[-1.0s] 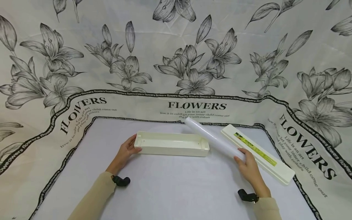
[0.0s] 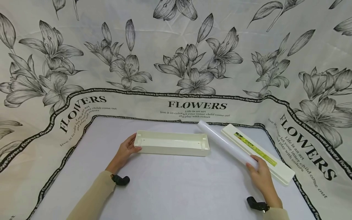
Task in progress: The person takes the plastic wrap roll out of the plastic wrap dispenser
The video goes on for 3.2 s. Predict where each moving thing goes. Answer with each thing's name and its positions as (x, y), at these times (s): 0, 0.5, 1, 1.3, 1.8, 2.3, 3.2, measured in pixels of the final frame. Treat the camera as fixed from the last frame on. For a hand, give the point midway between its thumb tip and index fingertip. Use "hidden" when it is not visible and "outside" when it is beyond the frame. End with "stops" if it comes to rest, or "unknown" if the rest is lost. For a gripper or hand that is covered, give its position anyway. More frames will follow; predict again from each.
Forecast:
plastic wrap roll: (228, 145) (234, 148) (236, 151) stops
right hand: (254, 159) (259, 163) (262, 165) (262, 165) unknown

